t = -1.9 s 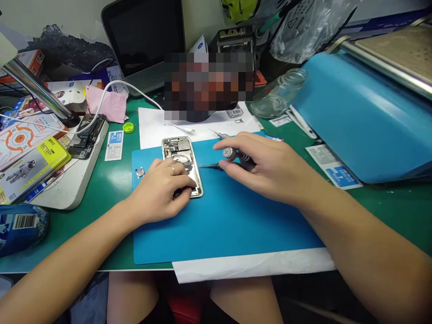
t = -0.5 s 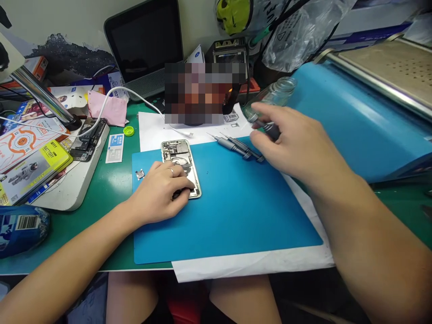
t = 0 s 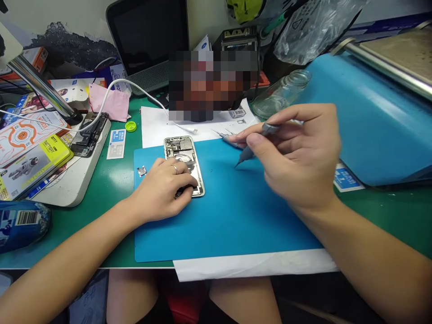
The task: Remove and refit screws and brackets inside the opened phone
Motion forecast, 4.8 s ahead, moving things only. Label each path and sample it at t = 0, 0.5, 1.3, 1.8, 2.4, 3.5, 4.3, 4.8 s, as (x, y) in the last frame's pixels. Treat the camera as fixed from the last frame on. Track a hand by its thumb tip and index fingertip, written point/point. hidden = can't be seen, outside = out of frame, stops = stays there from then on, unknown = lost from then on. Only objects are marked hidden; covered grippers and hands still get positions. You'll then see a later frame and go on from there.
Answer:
silver-grey precision screwdriver: (255, 144) (247, 146) (237, 150) (241, 149) (256, 141) (256, 134) (283, 121) (272, 125)
left hand: (192, 187)/(197, 189) (191, 188)/(197, 189) (193, 187)/(197, 188) (193, 187)/(198, 187) (214, 169)/(216, 166) (225, 168)/(219, 172) (220, 157)/(213, 162) (228, 161)/(226, 164)
right hand: (248, 138)/(271, 126) (235, 151)/(238, 113) (224, 160)/(233, 136) (227, 159)/(239, 133) (239, 148)/(258, 123) (235, 142)/(252, 118) (260, 123)/(289, 100) (248, 131)/(274, 106)

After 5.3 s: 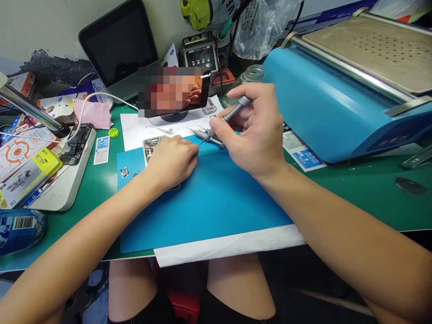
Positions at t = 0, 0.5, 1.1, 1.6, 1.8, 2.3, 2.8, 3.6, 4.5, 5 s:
silver-grey precision screwdriver: (225, 119) (227, 118) (224, 120) (214, 135) (214, 137) (200, 147) stops
left hand: (195, 154)/(191, 161) (190, 151)/(191, 155) (185, 145)/(189, 149) (177, 169)/(178, 172) (176, 168)/(176, 171) (175, 170)/(176, 172) stops
right hand: (210, 122)/(226, 100) (210, 123)/(225, 98) (208, 127)/(219, 99) (198, 142)/(212, 114) (200, 147)/(218, 111) (193, 153)/(200, 119) (189, 158)/(194, 127) (187, 161)/(194, 127) (188, 160)/(201, 129) (188, 161)/(197, 129)

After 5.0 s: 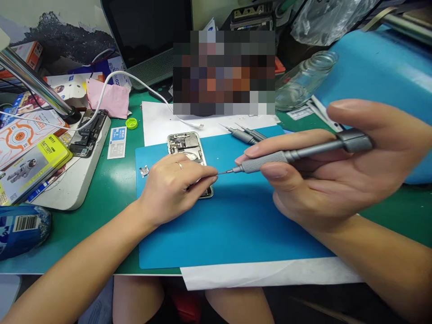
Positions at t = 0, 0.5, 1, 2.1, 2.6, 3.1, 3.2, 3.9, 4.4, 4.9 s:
silver-grey precision screwdriver: (298, 154) (298, 155) (298, 153) (295, 155) (295, 154) (295, 154) (294, 154) (291, 154) (287, 155) (335, 116)
left hand: (218, 177)/(218, 176) (216, 177)/(217, 176) (217, 177)/(217, 176) (218, 178)/(217, 176) (216, 178)/(216, 175) (216, 177)/(217, 176) (217, 177)/(217, 175) (216, 179)/(216, 174) (218, 181)/(215, 174) (210, 182)/(206, 149)

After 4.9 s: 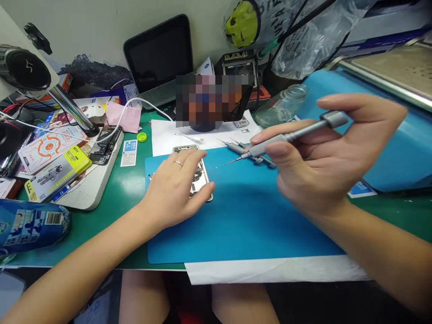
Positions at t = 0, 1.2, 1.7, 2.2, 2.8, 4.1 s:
silver-grey precision screwdriver: (289, 138) (231, 163) hidden hidden (223, 170) (223, 181)
left hand: (211, 186)/(208, 159) (219, 280)/(211, 222) (216, 274)/(207, 214) (215, 275)/(204, 206) unknown
right hand: (252, 153)/(330, 115) (212, 181)/(228, 137) unknown

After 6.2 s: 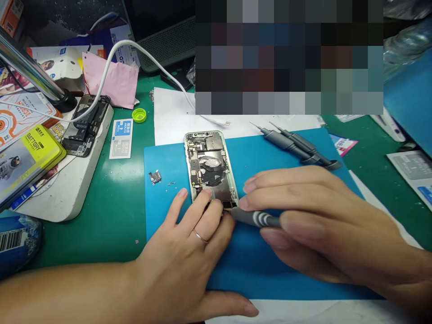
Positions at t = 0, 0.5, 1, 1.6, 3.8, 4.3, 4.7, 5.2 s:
silver-grey precision screwdriver: hidden hidden (257, 217) (251, 215) hidden hidden (357, 200) (235, 246)
left hand: outside/(235, 220) outside/(231, 216) outside/(234, 214) outside/(236, 216) (254, 306)/(239, 215) (258, 313)/(239, 215) (215, 245)/(237, 197) (165, 195)/(180, 205)

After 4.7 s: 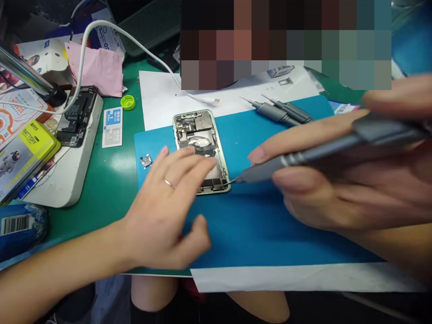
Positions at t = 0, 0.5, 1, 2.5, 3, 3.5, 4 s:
silver-grey precision screwdriver: (321, 153) (215, 214) hidden (340, 71) (319, 83) (319, 86) (318, 87)
left hand: (198, 216)/(217, 168) (139, 169)/(158, 179) (152, 169)/(161, 172) (239, 163)/(234, 151) (239, 162)/(237, 154) (236, 160)/(236, 156) (238, 160)/(238, 153)
right hand: (259, 171)/(237, 141) (213, 226)/(212, 231) unknown

